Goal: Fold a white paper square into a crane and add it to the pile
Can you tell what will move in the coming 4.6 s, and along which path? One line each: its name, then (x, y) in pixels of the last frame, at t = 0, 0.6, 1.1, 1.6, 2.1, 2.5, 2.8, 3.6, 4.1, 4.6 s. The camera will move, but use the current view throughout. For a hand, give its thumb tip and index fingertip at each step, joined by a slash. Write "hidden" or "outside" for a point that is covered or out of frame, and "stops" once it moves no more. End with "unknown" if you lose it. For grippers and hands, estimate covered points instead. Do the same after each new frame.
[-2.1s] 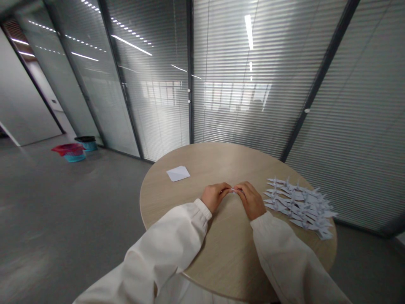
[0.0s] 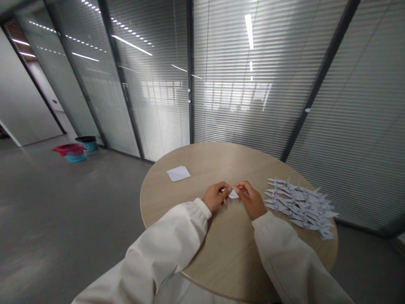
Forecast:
left hand: (232, 189)/(233, 192) (236, 197)/(238, 196) (233, 189)/(228, 193) (235, 192)/(235, 187) (235, 191)/(234, 192) (230, 185)/(232, 188) stops

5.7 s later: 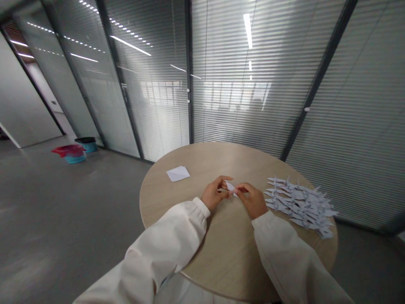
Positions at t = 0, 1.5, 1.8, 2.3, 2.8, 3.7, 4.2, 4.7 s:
left hand: (235, 194)/(233, 180) (227, 192)/(227, 179) (228, 193)/(226, 179) (231, 191)/(228, 179) (232, 190)/(231, 187) (231, 188)/(233, 188) (231, 186)/(232, 189) (233, 189)/(232, 182)

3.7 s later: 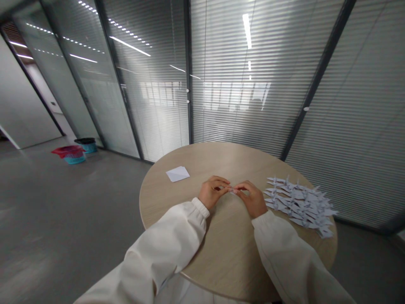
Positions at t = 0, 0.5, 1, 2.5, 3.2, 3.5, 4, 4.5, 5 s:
left hand: (231, 189)/(232, 188) (231, 186)/(232, 189) (233, 189)/(232, 182) (235, 190)/(230, 188) (232, 187)/(232, 187) (232, 186)/(231, 187) (232, 186)/(231, 186) (232, 188)/(229, 179) (236, 194)/(233, 185)

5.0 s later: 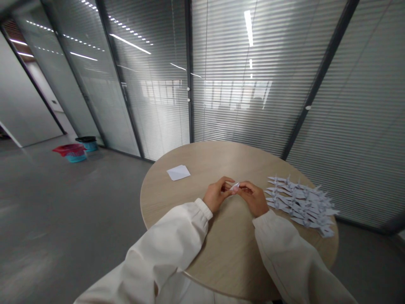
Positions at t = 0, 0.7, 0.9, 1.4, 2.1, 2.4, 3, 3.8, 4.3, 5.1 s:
partly folded white paper crane: (235, 187) (233, 193) (233, 196) (232, 198) (236, 193) (236, 192) (232, 187) (231, 186) (233, 192) (234, 190)
left hand: (237, 193)/(235, 184) (237, 194)/(236, 195) (239, 197)/(236, 199) (238, 196)/(236, 201) (239, 199)/(236, 203) (239, 198)/(236, 204) (232, 185)/(230, 188) (233, 188)/(231, 190) (234, 195)/(234, 196) (234, 192)/(234, 194)

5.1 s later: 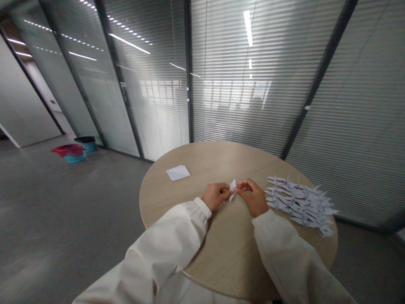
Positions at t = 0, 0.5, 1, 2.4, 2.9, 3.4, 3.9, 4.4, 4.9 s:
left hand: (233, 192)/(233, 194) (236, 194)/(236, 195) (235, 192)/(235, 193) (230, 184)/(233, 186) (231, 184)/(233, 187) (232, 187)/(232, 194) (238, 198)/(233, 194) (236, 196)/(231, 192) (230, 187)/(231, 185)
right hand: (236, 189)/(238, 186) (236, 189)/(235, 188) (235, 192)/(231, 192) (237, 194)/(227, 192) (244, 190)/(234, 184) (235, 189)/(234, 190) (236, 189)/(235, 191) (234, 191)/(234, 191) (235, 194)/(232, 195)

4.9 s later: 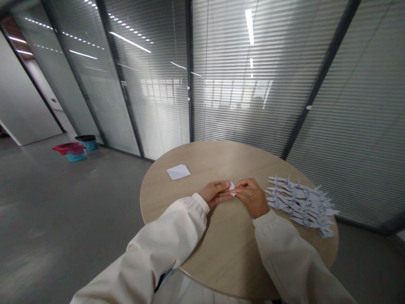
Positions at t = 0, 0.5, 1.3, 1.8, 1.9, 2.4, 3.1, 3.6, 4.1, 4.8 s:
left hand: (230, 185)/(231, 183) (233, 191)/(232, 188) (236, 191)/(234, 189) (235, 187)/(232, 187) (235, 187)/(233, 187) (233, 186)/(231, 187) stops
right hand: (234, 192)/(231, 193) (231, 196)/(236, 190) (230, 198)/(235, 190) (230, 193)/(228, 197) (230, 193)/(229, 198) (230, 194)/(229, 201) (230, 194)/(235, 196) (230, 195)/(234, 196) (231, 194)/(234, 197) (235, 188)/(234, 191)

